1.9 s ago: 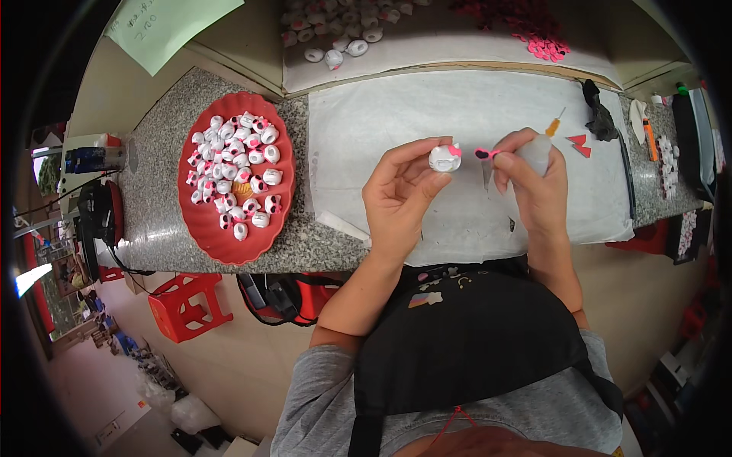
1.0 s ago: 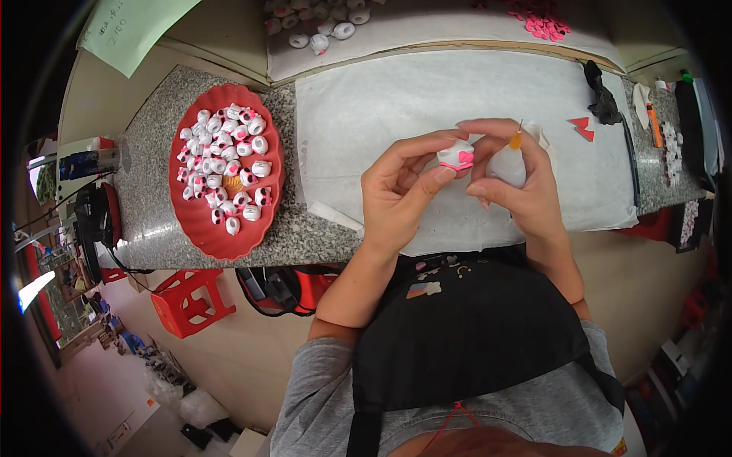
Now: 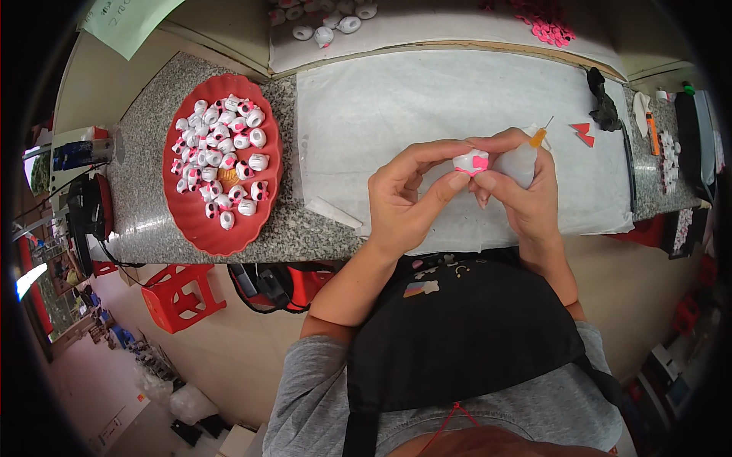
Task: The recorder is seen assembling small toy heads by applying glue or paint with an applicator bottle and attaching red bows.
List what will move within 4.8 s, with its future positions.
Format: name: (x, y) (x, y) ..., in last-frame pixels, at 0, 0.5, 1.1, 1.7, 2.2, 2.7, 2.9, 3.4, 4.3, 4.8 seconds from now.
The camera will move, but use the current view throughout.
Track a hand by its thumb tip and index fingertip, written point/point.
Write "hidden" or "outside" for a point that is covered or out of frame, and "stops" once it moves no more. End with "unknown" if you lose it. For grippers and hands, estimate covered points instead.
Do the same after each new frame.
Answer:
glue bottle with orange needle tip: (518, 165) (516, 166) (509, 163) (531, 151) (552, 179) (542, 177) (538, 176) (542, 176) (553, 171) (583, 173)
white toy cat head with pink bow: hidden hidden hidden hidden hidden hidden hidden hidden (467, 85) (455, 134)
right hand: (481, 177)/(472, 145) (481, 177)/(474, 146) (477, 177)/(472, 149) (503, 156)/(497, 103) (526, 181)/(526, 156) (518, 176)/(519, 155) (514, 177)/(514, 155) (518, 175)/(517, 153) (548, 184)/(550, 149) (578, 186)/(598, 158)

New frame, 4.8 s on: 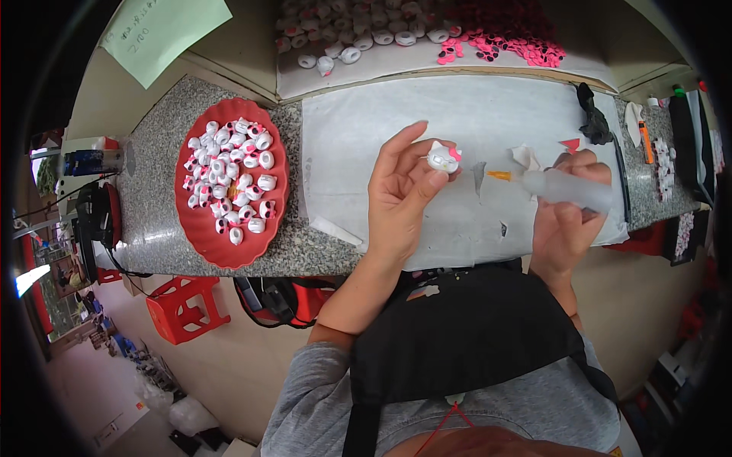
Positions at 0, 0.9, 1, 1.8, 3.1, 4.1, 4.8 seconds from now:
glue bottle with orange needle tip: (565, 189) (537, 228) (538, 229) (540, 232) (523, 232) (520, 57) (530, 178)
white toy cat head with pink bow: (445, 158) (449, 167) (450, 167) (453, 169) (454, 170) hidden (448, 167)
left hand: (440, 170)/(429, 136) (449, 186)/(437, 146) (449, 186)/(437, 146) (454, 190)/(442, 147) (457, 190)/(450, 154) unknown
right hand: (559, 201)/(580, 172) (505, 247)/(550, 216) (507, 247)/(551, 217) (507, 247)/(555, 220) (489, 248)/(539, 221) (506, 68)/(509, 52) (493, 184)/(498, 173)

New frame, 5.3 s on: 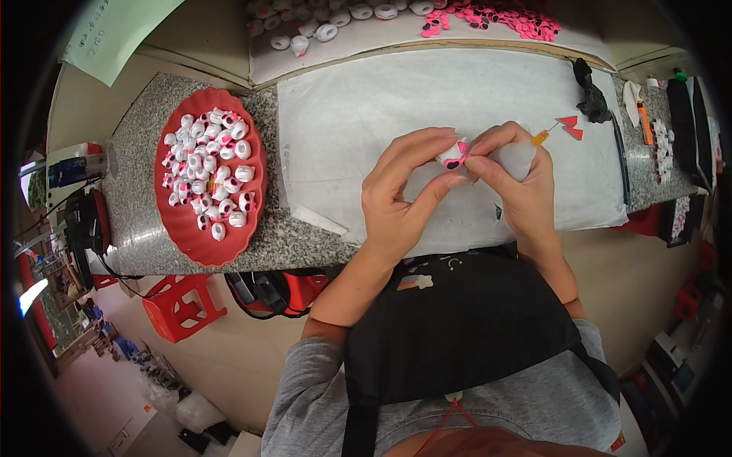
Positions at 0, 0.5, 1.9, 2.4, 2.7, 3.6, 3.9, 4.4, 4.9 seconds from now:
glue bottle with orange needle tip: (516, 159) (502, 171) (509, 168) (512, 171) (522, 151) (562, 143) (558, 182) (530, 215) (527, 216)
white toy cat head with pink bow: (453, 153) (455, 167) (463, 169) (471, 174) hidden hidden hidden hidden hidden
tiny pink toy sunglasses: (456, 162) (456, 179) (459, 180) hidden hidden hidden hidden hidden hidden
white toy cat head with pink bow: hidden hidden hidden hidden hidden (430, 128) (428, 142) stops
left hand: (451, 171)/(449, 140) (448, 184)/(448, 150) (456, 188)/(456, 155) (457, 194)/(456, 166) (248, 137)/(211, 123) (430, 137)/(430, 108) (434, 158)/(423, 123) (434, 167)/(416, 124) (432, 167)/(414, 124)
right hand: (470, 163)/(477, 154) (459, 189)/(464, 151) (469, 184)/(467, 152) (471, 187)/(467, 154) (490, 165)/(494, 103) (554, 156)/(560, 126) (548, 190)/(577, 165) (499, 235)/(547, 205) (500, 232)/(547, 209)

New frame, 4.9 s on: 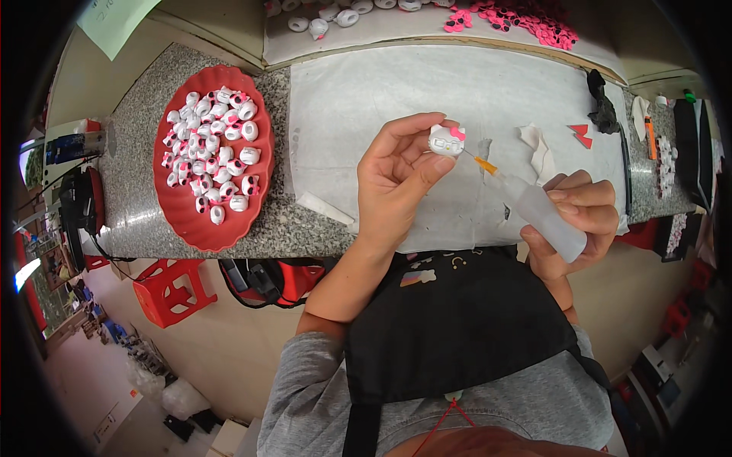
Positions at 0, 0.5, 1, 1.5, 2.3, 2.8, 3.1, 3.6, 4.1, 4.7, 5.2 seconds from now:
glue bottle with orange needle tip: (544, 217) (543, 219) (536, 218) (540, 215) (470, 28) (515, 39) (535, 152) (518, 146) (502, 161) (511, 169) (515, 172)
white toy cat head with pink bow: (447, 139) (453, 143) (455, 145) (451, 142) (421, 128) (423, 130) (434, 134) (454, 147) (459, 160) (468, 171) (471, 165)
tiny pink toy sunglasses: hidden hidden hidden hidden hidden (469, 38) (476, 163) (460, 155) (458, 172) (465, 181) (469, 175)
left hand: (451, 161)/(435, 116) (455, 165)/(444, 120) (460, 167)/(450, 126) (457, 164)/(451, 126) (432, 150)/(408, 112) (430, 152)/(409, 113) (436, 155)/(421, 118) (453, 167)/(448, 131) (452, 180)/(451, 145) (459, 185)/(463, 159) (461, 180)/(463, 151)
right hand: (516, 231)/(563, 212) (512, 230)/(562, 213) (509, 226)/(557, 212) (512, 226)/(559, 209) (460, 37)/(466, 17) (488, 42)/(493, 36) (493, 159)/(498, 151) (478, 155)/(483, 146) (462, 179)/(461, 137) (471, 187)/(472, 157) (478, 180)/(474, 148)

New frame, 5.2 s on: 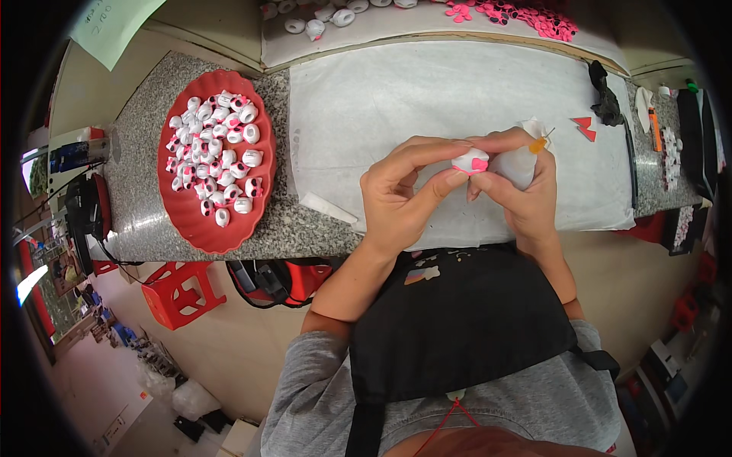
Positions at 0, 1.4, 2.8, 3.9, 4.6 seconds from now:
glue bottle with orange needle tip: (516, 167) (554, 165) (539, 223) (549, 225) (611, 177)
white toy cat head with pink bow: hidden hidden hidden (442, 138) (441, 123)
left hand: (462, 177)/(462, 147) (428, 8)/outside unknown
right hand: (478, 176)/(473, 143) (546, 181)/(553, 132) (499, 235)/(559, 213) (527, 226)/(577, 210) (607, 172)/(613, 152)

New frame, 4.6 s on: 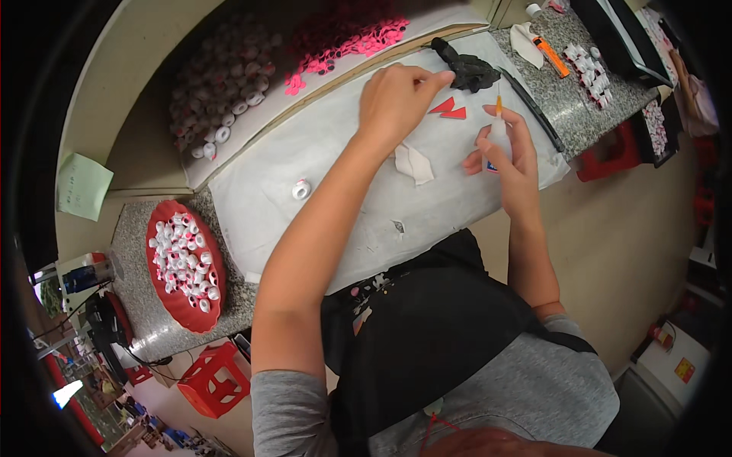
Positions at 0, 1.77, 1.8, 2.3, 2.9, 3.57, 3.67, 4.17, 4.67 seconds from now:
glue bottle with orange needle tip: (499, 142) (496, 172) (494, 171) (437, 175) (399, 164) (337, 233) stops
white toy cat head with pink bow: (301, 190) (301, 190) (301, 190) (301, 190) (286, 198) (280, 205) (279, 206) (276, 211) (282, 209)
crumpled black rag: (468, 70) (464, 52) (465, 65) (461, 82) stops
left hand: (445, 90)/(428, 89) (454, 51)/(455, 48) (453, 61)/(452, 57) (293, 183)/(280, 167) (301, 211)/(280, 183) unknown
right hand: (487, 140)/(491, 115) (493, 148)/(480, 157) (492, 149)/(479, 156) (439, 178)/(431, 143) (389, 181)/(399, 135) (333, 260)/(339, 221) stops

